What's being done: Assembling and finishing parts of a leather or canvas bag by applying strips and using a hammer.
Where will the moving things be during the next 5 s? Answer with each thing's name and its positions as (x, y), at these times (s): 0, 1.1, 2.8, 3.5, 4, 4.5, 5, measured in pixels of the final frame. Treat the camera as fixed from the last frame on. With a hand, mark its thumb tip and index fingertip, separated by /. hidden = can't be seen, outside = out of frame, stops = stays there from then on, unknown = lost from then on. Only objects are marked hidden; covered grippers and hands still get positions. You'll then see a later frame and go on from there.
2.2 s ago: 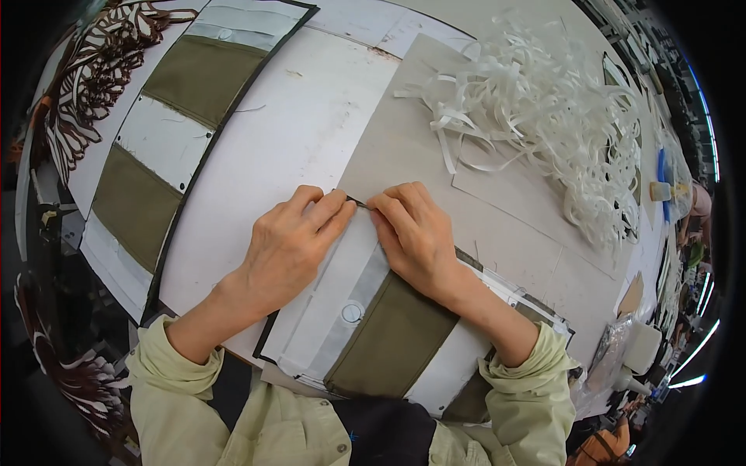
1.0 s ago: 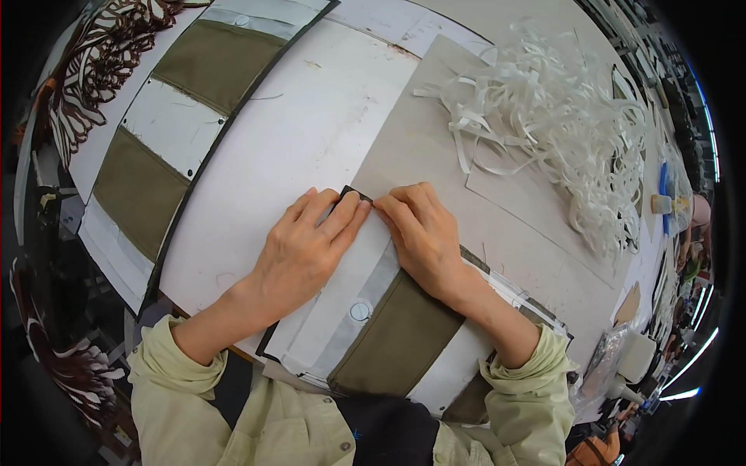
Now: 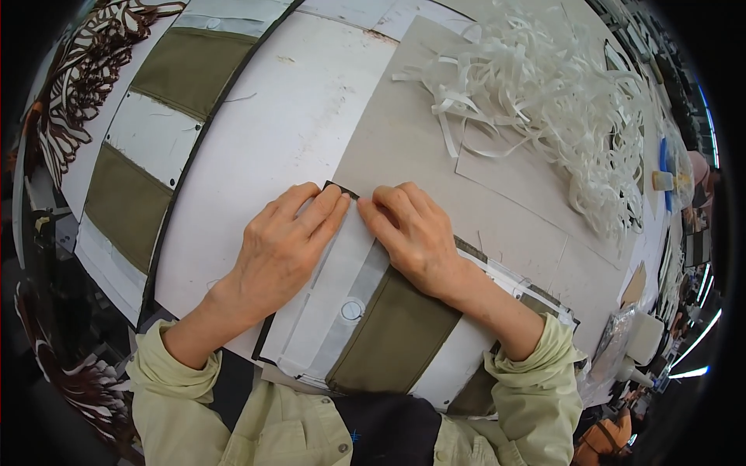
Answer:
left hand: (314, 229)/(341, 194) (314, 232)/(353, 194) (316, 229)/(355, 197) (336, 243)/(363, 205) (337, 243)/(364, 205) (342, 241)/(373, 205) (333, 239)/(385, 208)
right hand: (383, 225)/(367, 202) (379, 230)/(372, 213) (394, 230)/(386, 214) (419, 237)/(398, 220) (397, 222)/(391, 209) (398, 237)/(385, 214) (414, 230)/(403, 219)

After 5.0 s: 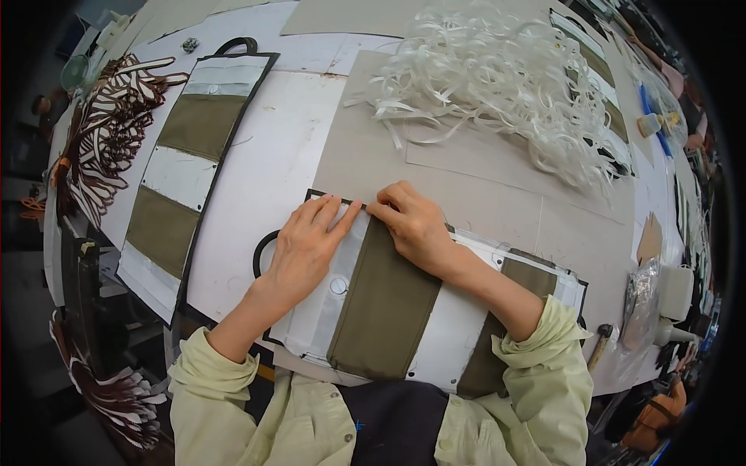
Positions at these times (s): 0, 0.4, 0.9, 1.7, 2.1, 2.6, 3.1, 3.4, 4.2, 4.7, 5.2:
left hand: (321, 235)/(354, 203) (332, 240)/(360, 205) (349, 246)/(374, 209) (386, 261)/(415, 224) (391, 266)/(418, 228) (401, 263)/(431, 229) (406, 269)/(436, 235) (409, 269)/(439, 235) (415, 260)/(446, 233) (417, 262)/(450, 233) (434, 270)/(467, 240)
right hand: (387, 219)/(372, 209) (400, 228)/(387, 215) (427, 241)/(411, 220) (441, 249)/(433, 233) (448, 243)/(448, 233) (455, 259)/(451, 239) (459, 248)/(453, 239) (460, 256)/(453, 240) (457, 241)/(457, 235) (472, 252)/(471, 245) (485, 258)/(481, 252)

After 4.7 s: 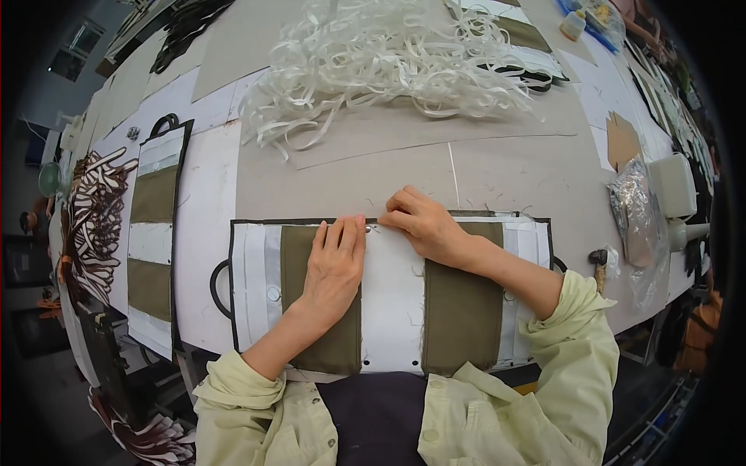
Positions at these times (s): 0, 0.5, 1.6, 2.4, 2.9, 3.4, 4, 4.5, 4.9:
olive and white bag panel with black trim: (393, 296) (392, 297) (391, 297) (395, 292) (400, 288) (404, 281) (409, 279) (409, 281) (404, 282)
left hand: (344, 253)/(362, 217) (362, 256)/(381, 217) (396, 258)/(418, 219) (418, 260)/(439, 224) (449, 258)/(474, 223) (479, 253)/(498, 225) (490, 254)/(511, 227) (493, 254)/(516, 229) (495, 259)/(521, 231)
right hand: (397, 226)/(388, 220) (414, 228)/(403, 224) (447, 234)/(428, 224) (479, 240)/(467, 225) (504, 242)/(498, 230) (521, 239)/(519, 227) (532, 239)/(535, 228) (527, 239)/(535, 232) (533, 235)/(538, 225)

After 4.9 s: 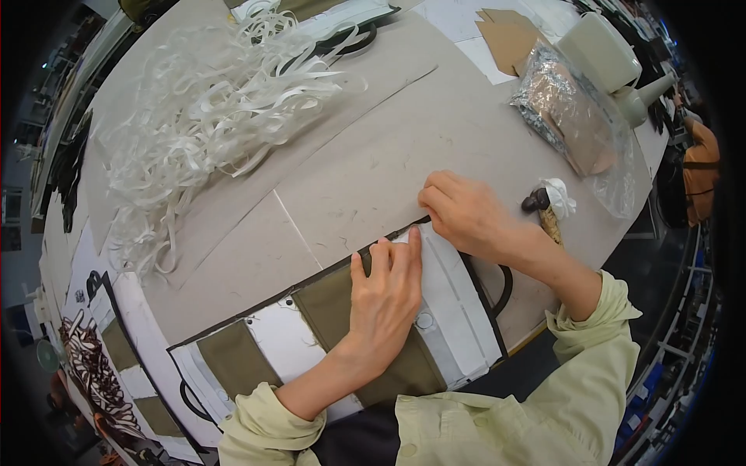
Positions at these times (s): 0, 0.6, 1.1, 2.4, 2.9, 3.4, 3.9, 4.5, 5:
left hand: (397, 275)/(410, 231) (394, 273)/(400, 248) (396, 274)/(410, 226) (394, 274)/(400, 231) (394, 275)/(403, 231) (396, 275)/(403, 232) (383, 281)/(391, 237) stops
right hand: (434, 221)/(432, 208) (425, 235)/(424, 227) (430, 222)/(428, 214) (441, 244)/(425, 224) (453, 241)/(435, 220) (438, 250)/(427, 224) (436, 251)/(417, 226) (433, 250)/(411, 229) (409, 224)/(415, 219)

